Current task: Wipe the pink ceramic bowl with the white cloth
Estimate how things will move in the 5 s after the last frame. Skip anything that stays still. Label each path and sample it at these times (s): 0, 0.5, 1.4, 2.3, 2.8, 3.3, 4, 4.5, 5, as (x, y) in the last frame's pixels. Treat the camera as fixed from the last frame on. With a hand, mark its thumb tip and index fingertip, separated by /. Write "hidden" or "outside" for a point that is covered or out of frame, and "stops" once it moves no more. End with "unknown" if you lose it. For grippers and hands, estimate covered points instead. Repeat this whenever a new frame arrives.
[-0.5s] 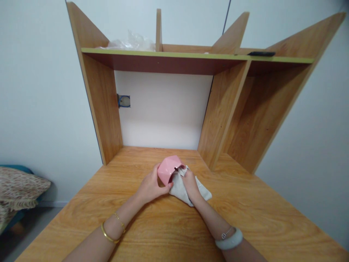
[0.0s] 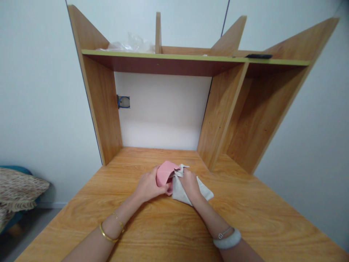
pink ceramic bowl: (166, 175) (165, 177) (170, 168) (166, 177) (167, 171) (171, 168) (168, 171) (167, 174) (166, 176)
left hand: (168, 186)/(162, 166) (167, 185)/(162, 168) (173, 186)/(166, 169) (167, 186)/(162, 165) (169, 181)/(160, 159) (173, 186)/(164, 163) stops

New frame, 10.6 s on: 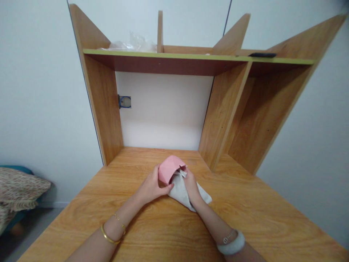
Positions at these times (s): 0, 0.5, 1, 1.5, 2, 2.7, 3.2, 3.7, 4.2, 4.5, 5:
pink ceramic bowl: (170, 168) (168, 172) (167, 176) (167, 176) (172, 168) (168, 175) (167, 176) (172, 168) (170, 170) (168, 175) (167, 176)

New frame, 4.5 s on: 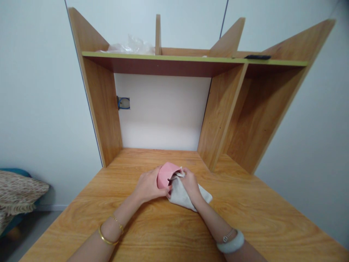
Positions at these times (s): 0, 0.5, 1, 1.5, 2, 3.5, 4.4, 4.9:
pink ceramic bowl: (167, 175) (167, 177) (171, 168) (169, 169) (167, 174) (169, 170) (166, 177) (167, 176)

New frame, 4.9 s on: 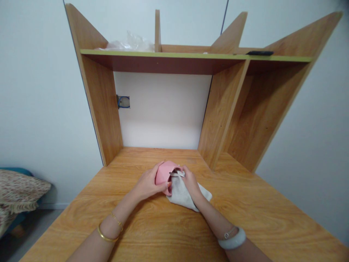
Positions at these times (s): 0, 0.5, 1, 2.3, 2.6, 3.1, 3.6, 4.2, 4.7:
pink ceramic bowl: (167, 175) (170, 168) (170, 173) (163, 173) (157, 167) (154, 161) (154, 161) (179, 161) (203, 167)
white cloth: (185, 192) (184, 190) (186, 191) (186, 190) (186, 192) (177, 194) (171, 193) stops
left hand: (171, 184)/(164, 163) (174, 186)/(162, 160) (172, 188)/(164, 163) (162, 173)/(160, 165) (154, 166)/(154, 166) (148, 162)/(149, 166) (149, 162)/(149, 164) (162, 168)/(163, 164) (164, 175)/(166, 177)
right hand: (177, 174)/(179, 175) (177, 172)/(177, 170) (179, 172)/(181, 173) (177, 169)/(177, 172) (180, 174)/(183, 177) (169, 183)/(175, 186) (167, 167)/(166, 170) (190, 162)/(184, 163) (213, 166)/(210, 166)

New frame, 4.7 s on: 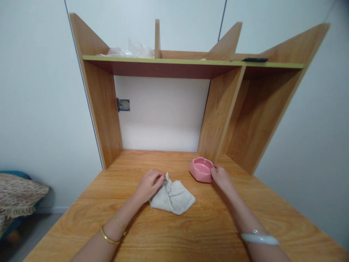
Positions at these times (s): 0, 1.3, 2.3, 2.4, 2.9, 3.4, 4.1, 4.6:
white cloth: (171, 196) (171, 196) (171, 196) (170, 197) (169, 204) (167, 195) (167, 188) (164, 188)
left hand: (164, 178)/(166, 180) (160, 177)/(162, 178) (154, 182)/(158, 181) (153, 183)/(156, 182) (153, 182)/(157, 185) (152, 180)/(155, 176) (148, 187)/(148, 185) (138, 185)/(136, 185)
right hand: (212, 169)/(209, 168) (204, 165)/(202, 162) (182, 188)/(180, 185) (181, 187)/(179, 185) (179, 194)/(179, 195) (181, 182)/(180, 182) (187, 174)/(186, 174) (189, 176)/(188, 175)

